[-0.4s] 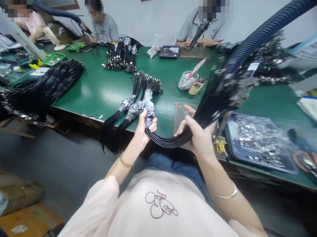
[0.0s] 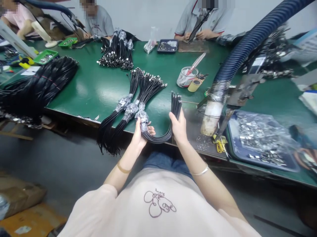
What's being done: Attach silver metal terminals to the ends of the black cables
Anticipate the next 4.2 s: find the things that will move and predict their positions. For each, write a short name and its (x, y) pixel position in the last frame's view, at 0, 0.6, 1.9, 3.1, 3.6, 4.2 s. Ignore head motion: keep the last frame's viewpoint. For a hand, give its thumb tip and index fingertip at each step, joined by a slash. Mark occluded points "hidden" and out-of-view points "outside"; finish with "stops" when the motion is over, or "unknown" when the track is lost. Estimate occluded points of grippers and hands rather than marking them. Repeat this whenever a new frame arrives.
left hand: (138, 118)/(151, 123) (141, 120)/(144, 135) (167, 144)/(166, 129) (173, 124)/(167, 122) (177, 119)/(169, 113) (183, 129)/(185, 132)
right hand: (169, 111)/(173, 106) (168, 135)/(179, 121) (176, 141)/(174, 127) (260, 168)/(260, 171) (280, 155)/(281, 159) (266, 151)/(270, 154)

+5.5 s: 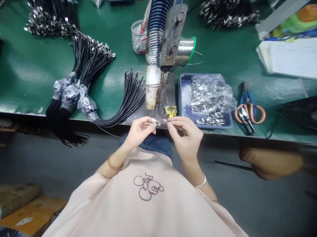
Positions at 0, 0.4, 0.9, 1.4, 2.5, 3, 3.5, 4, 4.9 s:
silver metal terminal: (165, 121) (161, 123) (159, 126) (159, 127) (159, 124) (160, 121) (160, 118) stops
left hand: (161, 124)/(156, 125) (161, 125)/(158, 129) (161, 127)/(157, 135) (162, 127)/(156, 134) (162, 126)/(157, 127) (161, 121)/(158, 122) (163, 116)/(157, 119) (162, 118)/(158, 120) (159, 118)/(157, 120)
right hand: (168, 123)/(165, 126) (163, 125)/(160, 126) (162, 128)/(159, 130) (160, 127)/(158, 128) (166, 126)/(166, 127) (163, 124)/(160, 127) (163, 121)/(160, 124) stops

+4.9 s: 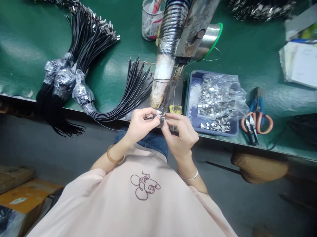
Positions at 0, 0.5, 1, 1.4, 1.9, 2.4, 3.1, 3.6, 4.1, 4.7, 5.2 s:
silver metal terminal: (162, 117) (163, 118) (162, 126) (162, 120) (163, 116) (162, 119) (161, 119) (160, 124) (163, 130) hidden hidden
left hand: (163, 118)/(160, 119) (162, 121)/(159, 122) (165, 126)/(157, 130) (162, 121)/(158, 125) (162, 118)/(160, 120) (161, 119)/(158, 122) (162, 118)/(158, 121) (163, 124)/(157, 128) (159, 132)/(157, 132) (166, 147)/(162, 148) (162, 124)/(154, 131)
right hand: (166, 120)/(164, 124) (166, 122)/(165, 126) (200, 138)/(202, 139) (165, 124)/(163, 127) (166, 120)/(163, 123) (165, 121)/(164, 126) (165, 122)/(163, 127) (177, 123)/(175, 124) (168, 131)/(167, 135) (191, 116)/(192, 118) (209, 116)/(211, 118)

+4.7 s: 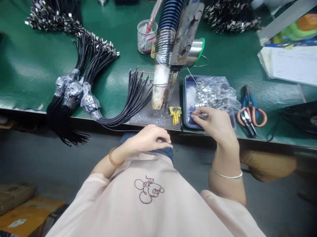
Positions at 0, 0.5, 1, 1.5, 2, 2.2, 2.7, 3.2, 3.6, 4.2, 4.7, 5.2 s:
single black cable: (122, 134) (123, 137) (125, 135) (125, 135) (124, 135) (124, 136) (122, 135) (123, 133) (124, 132) (122, 138) stops
silver metal terminal: hidden (209, 113) (168, 125) (168, 126) (168, 129) (168, 129) (165, 123) (165, 117) (165, 117) (163, 129) (163, 131) (165, 124)
left hand: (171, 146)/(167, 148) (165, 124)/(158, 132) (163, 126)/(161, 133) (163, 127)/(163, 135) (167, 132)/(167, 135) (166, 130)/(167, 134) (169, 124)/(164, 127) (167, 118)/(162, 121) (164, 118)/(162, 120) (160, 131)/(157, 134) (164, 131)/(160, 134) (163, 125)/(161, 126)
right hand: (191, 116)/(192, 118) (207, 113)/(209, 115) (170, 124)/(166, 130) (169, 125)/(167, 132) (169, 126)/(170, 133) (168, 125)/(171, 130) (168, 127)/(165, 131) (167, 122)/(165, 124) (166, 121)/(166, 124) (173, 129)/(172, 132) (185, 127)/(185, 129) (168, 126)/(166, 129)

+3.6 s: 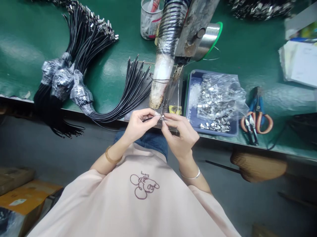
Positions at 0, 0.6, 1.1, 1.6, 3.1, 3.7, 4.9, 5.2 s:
single black cable: (116, 130) (114, 136) (114, 139) (115, 137) (118, 132) (118, 132) (104, 130) (103, 129)
silver metal terminal: (162, 117) (158, 129) (158, 133) (161, 124) (162, 118) (162, 117) hidden hidden
left hand: (161, 119)/(159, 120) (156, 132)/(152, 134) (160, 132)/(155, 135) (159, 126)/(157, 127) (162, 117)/(154, 119) (159, 116)/(156, 121) (136, 109)/(138, 107) (134, 101)/(137, 103)
right hand: (163, 121)/(163, 125) (169, 131)/(168, 134) (182, 130)/(182, 132) (164, 127)/(161, 131) (164, 121)/(163, 125) (165, 120)/(163, 124) (168, 116)/(176, 124) (169, 119)/(176, 127)

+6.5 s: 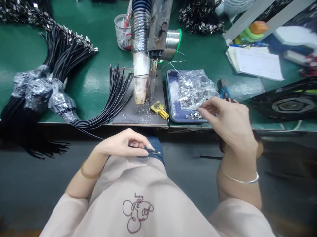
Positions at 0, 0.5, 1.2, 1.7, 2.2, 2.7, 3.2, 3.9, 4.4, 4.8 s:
single black cable: (99, 138) (104, 143) (110, 139) (112, 139) (107, 140) (108, 139) stops
silver metal terminal: hidden (190, 112) (154, 119) (158, 125) (152, 128) (151, 126) (152, 125) (151, 124) (151, 122) (152, 120)
left hand: (148, 156)/(151, 154) (143, 120)/(138, 120) (152, 123)/(150, 124) (157, 128)/(159, 128) (151, 129)/(149, 135) (152, 125)/(149, 130) (154, 124)/(144, 139) (152, 124)/(148, 127) (151, 121)/(148, 126) (151, 119)/(148, 125)
right hand: (196, 106)/(202, 111) (188, 111)/(194, 116) (156, 120)/(154, 122) (157, 124)/(157, 127) (157, 126)/(153, 122) (166, 119)/(164, 117) (153, 127)/(151, 126) (160, 123)/(159, 122) (160, 125)/(159, 123) (153, 125)/(153, 125)

